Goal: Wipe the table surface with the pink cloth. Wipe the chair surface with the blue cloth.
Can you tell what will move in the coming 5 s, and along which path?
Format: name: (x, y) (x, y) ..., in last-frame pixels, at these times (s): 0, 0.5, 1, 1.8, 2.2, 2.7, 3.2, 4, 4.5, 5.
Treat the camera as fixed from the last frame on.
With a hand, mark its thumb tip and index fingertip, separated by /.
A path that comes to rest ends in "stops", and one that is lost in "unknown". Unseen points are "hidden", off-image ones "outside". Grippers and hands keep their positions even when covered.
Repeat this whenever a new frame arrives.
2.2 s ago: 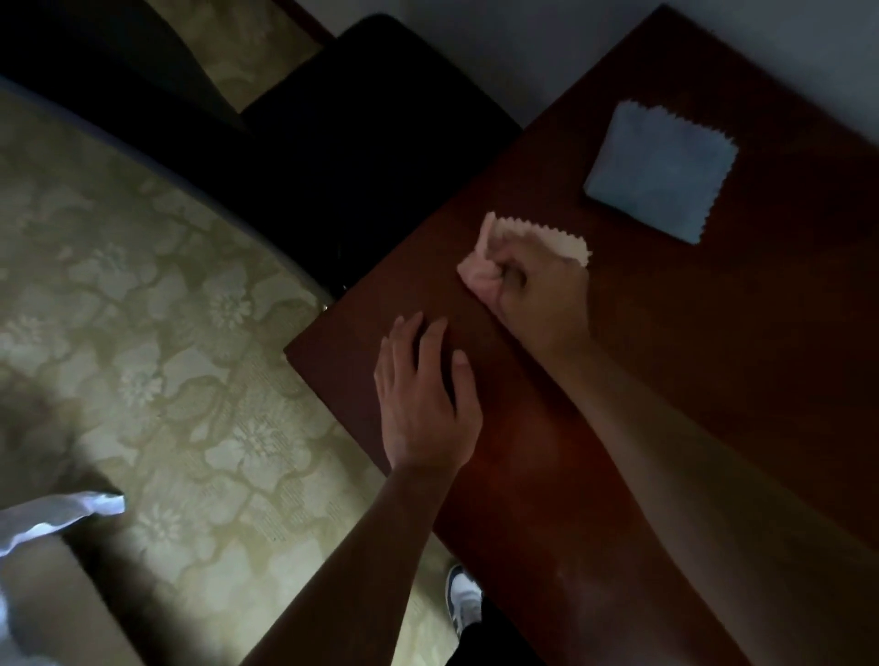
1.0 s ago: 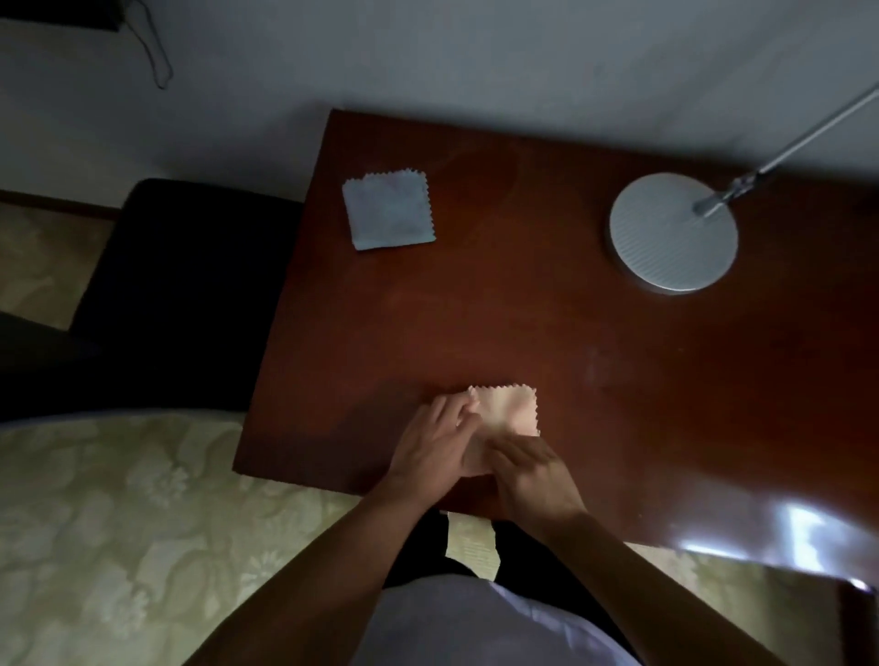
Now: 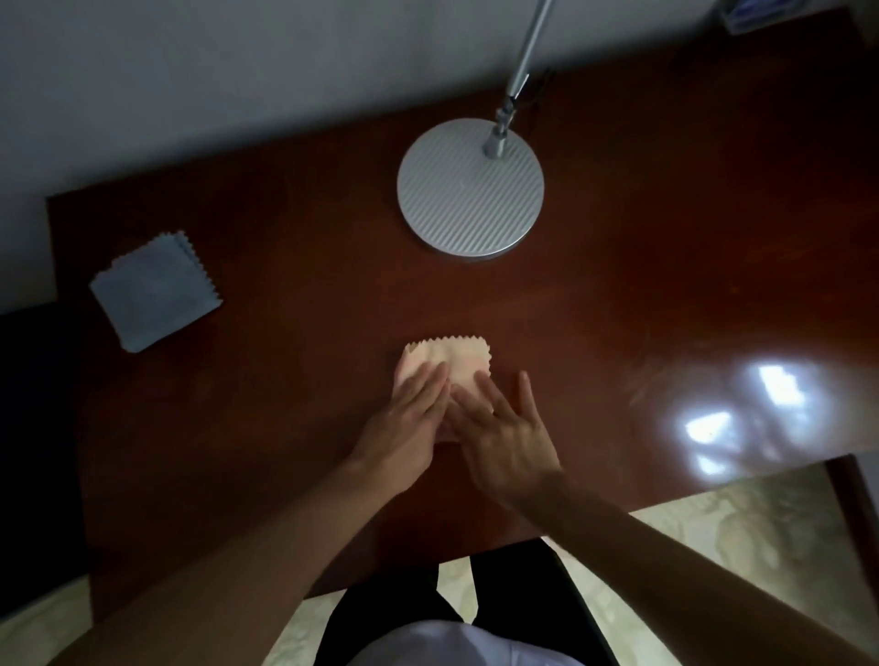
pink cloth: (444, 382) (451, 418) (451, 320) (361, 350) (316, 269) (326, 300) stops
blue cloth: (155, 291) (155, 291) (155, 291) (155, 291) (155, 291) (146, 281) (18, 466) outside outside outside
left hand: (428, 424)/(441, 387) (434, 477)/(446, 433) (444, 356)/(457, 305) (369, 385)/(365, 332) (319, 302)/(306, 253) (150, 298)/(151, 285) (5, 460)/(45, 441) outside outside outside
right hand: (467, 441)/(452, 410) (476, 494)/(460, 442) (452, 393)/(451, 335) (386, 396)/(367, 363) (336, 303)/(334, 299) (320, 376)/(296, 368) outside outside outside outside

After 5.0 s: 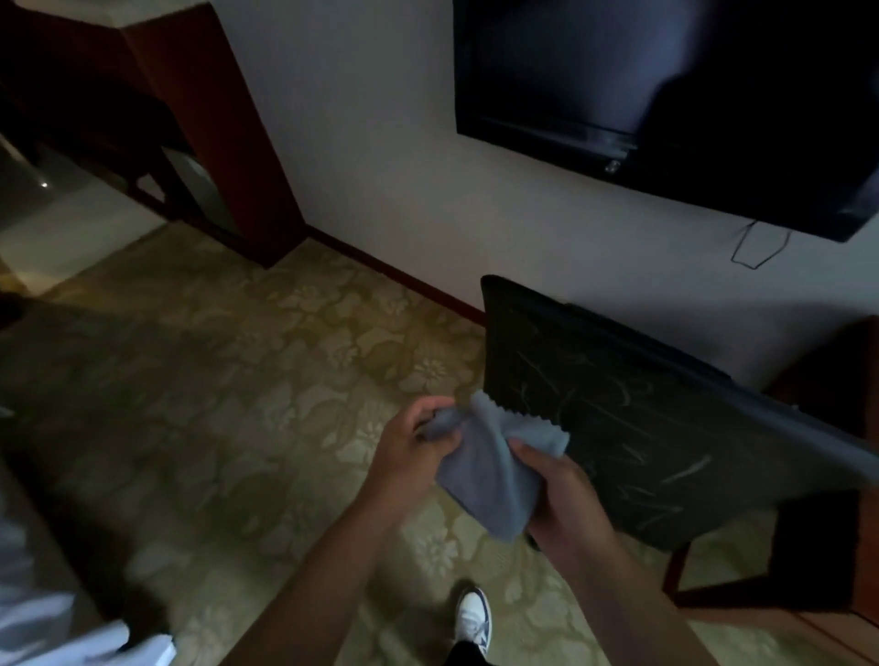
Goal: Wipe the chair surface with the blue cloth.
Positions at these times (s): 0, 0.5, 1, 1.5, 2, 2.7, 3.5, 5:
blue cloth: (494, 461) (498, 367) (509, 376) (517, 326) (513, 302) (534, 316) (523, 351) (587, 373)
left hand: (456, 430)/(457, 401) (498, 296)/(485, 268) (496, 321)/(497, 299) (494, 322)/(493, 307) (498, 308)/(492, 296) (491, 317)/(491, 302) (496, 312)/(494, 312) (561, 334)/(570, 299)
right hand: (507, 440)/(495, 427) (498, 360)/(508, 345) (513, 363)/(514, 355) (489, 325)/(501, 314) (490, 311)/(498, 286) (512, 320)/(517, 298) (499, 366)/(502, 340) (558, 364)/(571, 349)

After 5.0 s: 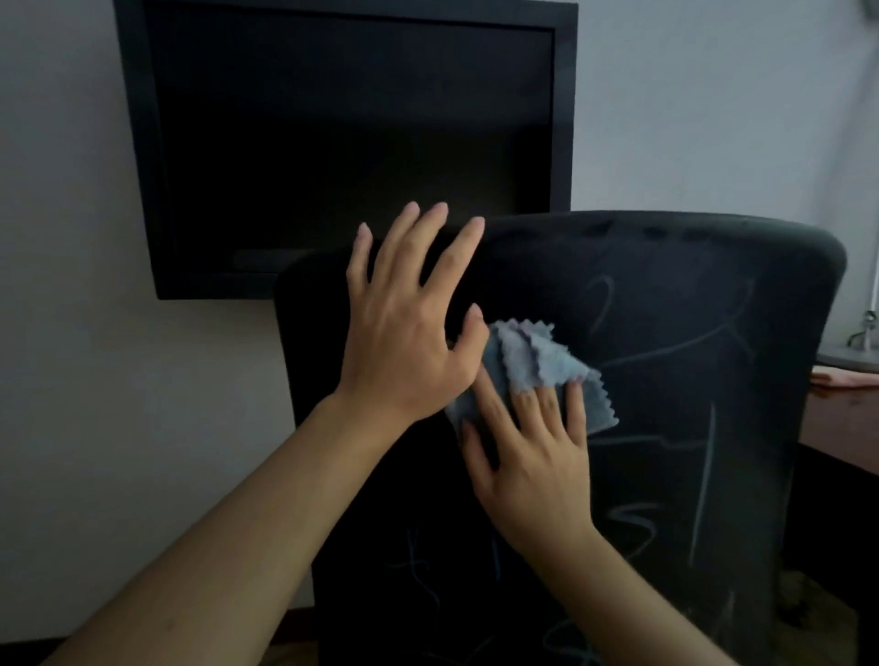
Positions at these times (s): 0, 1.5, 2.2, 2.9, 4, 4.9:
blue cloth: (530, 379) (658, 351) (762, 276) (727, 464) (469, 404) (394, 532)
left hand: (470, 302)/(463, 218) (548, 278)/(552, 213) (682, 275)/(687, 213) (544, 343)/(566, 273) (354, 434)/(288, 370) (330, 495)/(286, 438)
right hand: (476, 412)/(488, 351) (621, 385)/(623, 327) (713, 315)/(745, 244) (689, 476)/(721, 427) (445, 450)/(426, 386) (385, 596)/(369, 529)

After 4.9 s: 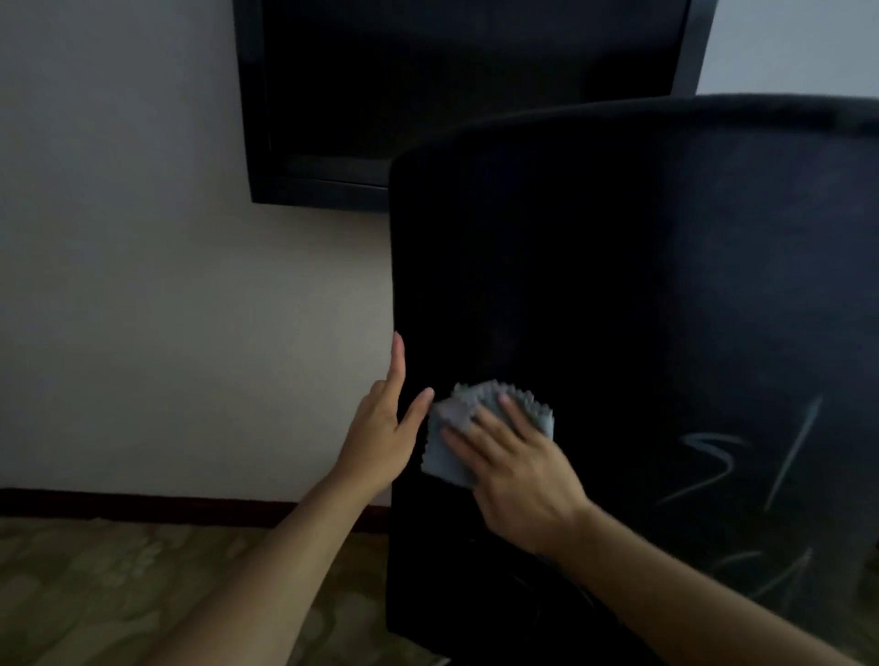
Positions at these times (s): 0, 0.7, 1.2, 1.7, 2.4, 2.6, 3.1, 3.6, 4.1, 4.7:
blue cloth: (486, 431) (537, 328) (652, 358) (776, 382) (804, 523) outside (872, 479) (819, 540) (766, 589) (725, 522)
left hand: (433, 387)/(397, 329) (431, 388)/(432, 344) (481, 424)/(512, 355) (631, 426)/(695, 358) (746, 459)/(795, 407) (738, 463)/(788, 407) (730, 461)/(768, 415) (622, 448)/(666, 421) (614, 455)/(647, 434) (622, 455)/(646, 436)
right hand: (477, 483)/(460, 426) (508, 377)/(504, 312) (612, 389)/(636, 323) (728, 403)/(779, 347) (736, 519)/(800, 479) (838, 445)/outside (860, 482)/outside (795, 538)/(846, 499) (743, 581)/(799, 549) (702, 520)/(721, 480)

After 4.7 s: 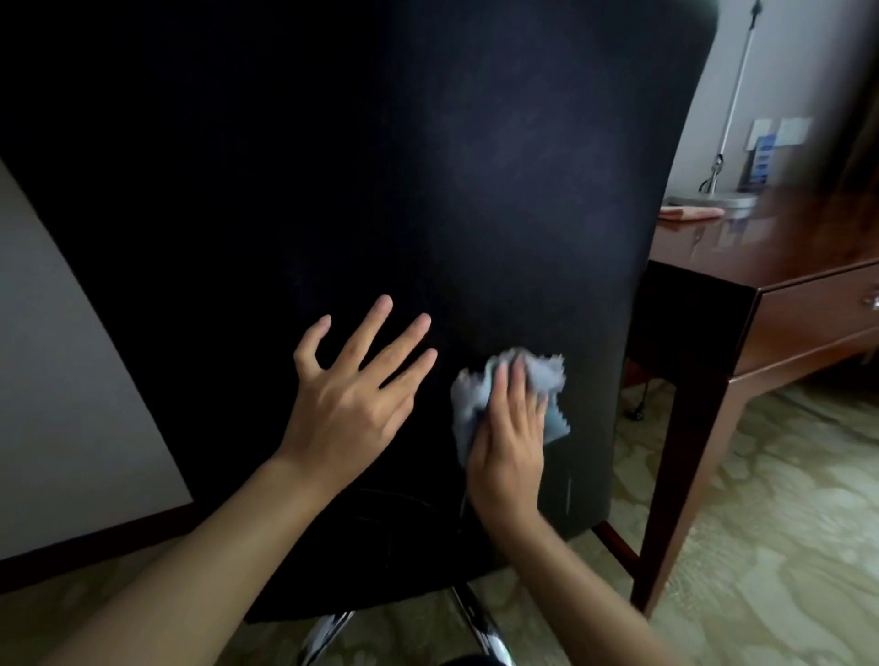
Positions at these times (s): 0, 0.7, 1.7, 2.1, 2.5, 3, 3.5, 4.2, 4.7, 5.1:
blue cloth: (510, 401) (586, 436) (547, 424) (507, 409) (466, 484) (464, 509) (445, 523) (412, 494) (393, 517) (368, 434)
left hand: (406, 369)/(424, 344) (440, 414)/(478, 378) (404, 434)/(442, 396) (347, 456)/(385, 398) (334, 465)/(369, 404) (326, 481)/(366, 412) (336, 473)/(369, 400) (284, 469)/(313, 395) (282, 475)/(305, 425) (285, 474)/(294, 430)
right hand: (491, 406)/(504, 364) (573, 438)/(604, 407) (530, 431)/(544, 392) (477, 425)/(482, 380) (457, 512)/(427, 480) (464, 540)/(424, 509) (454, 559)/(404, 528) (416, 530)/(372, 497) (396, 557)/(357, 533) (352, 479)/(326, 444)

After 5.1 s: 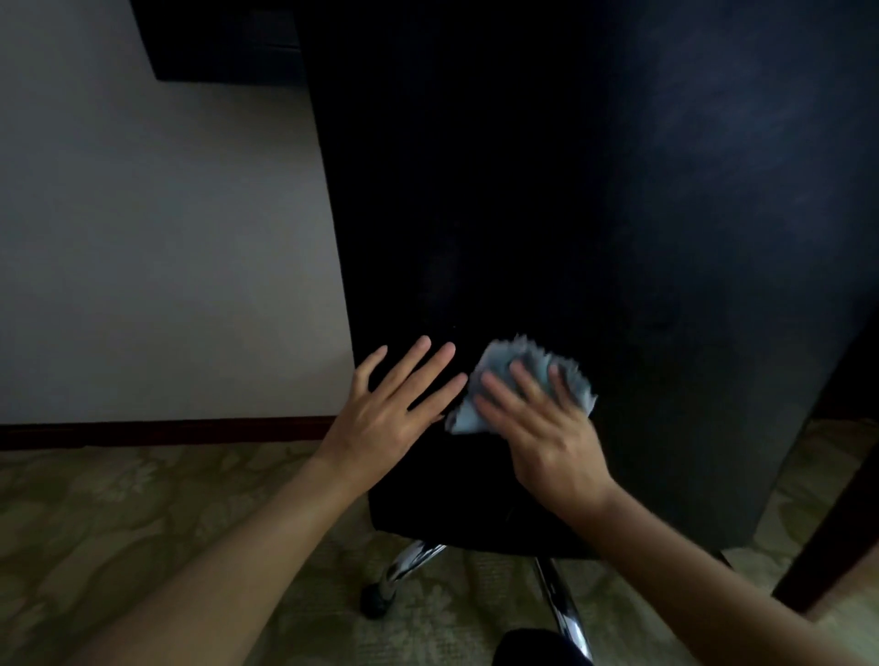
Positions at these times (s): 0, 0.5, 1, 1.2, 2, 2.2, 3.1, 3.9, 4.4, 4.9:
blue cloth: (522, 387) (509, 405) (486, 388) (440, 340) (441, 454) (418, 364) (518, 488) (722, 438) (699, 323) (795, 188)
left hand: (439, 405)/(457, 366) (426, 406)/(448, 362) (404, 388)/(398, 341) (367, 382)/(355, 371) (376, 388)/(375, 396) (375, 390)/(377, 392) (459, 494)/(459, 462) (539, 445)/(583, 409) (535, 428)/(569, 390) (618, 338)/(682, 268)
right hand: (499, 425)/(482, 387) (486, 437)/(474, 396) (480, 417)/(453, 385) (432, 372)/(412, 345) (439, 480)/(413, 453) (400, 389)/(388, 356) (508, 517)/(486, 481) (696, 443)/(743, 418) (653, 341)/(689, 291) (758, 229)/(802, 153)

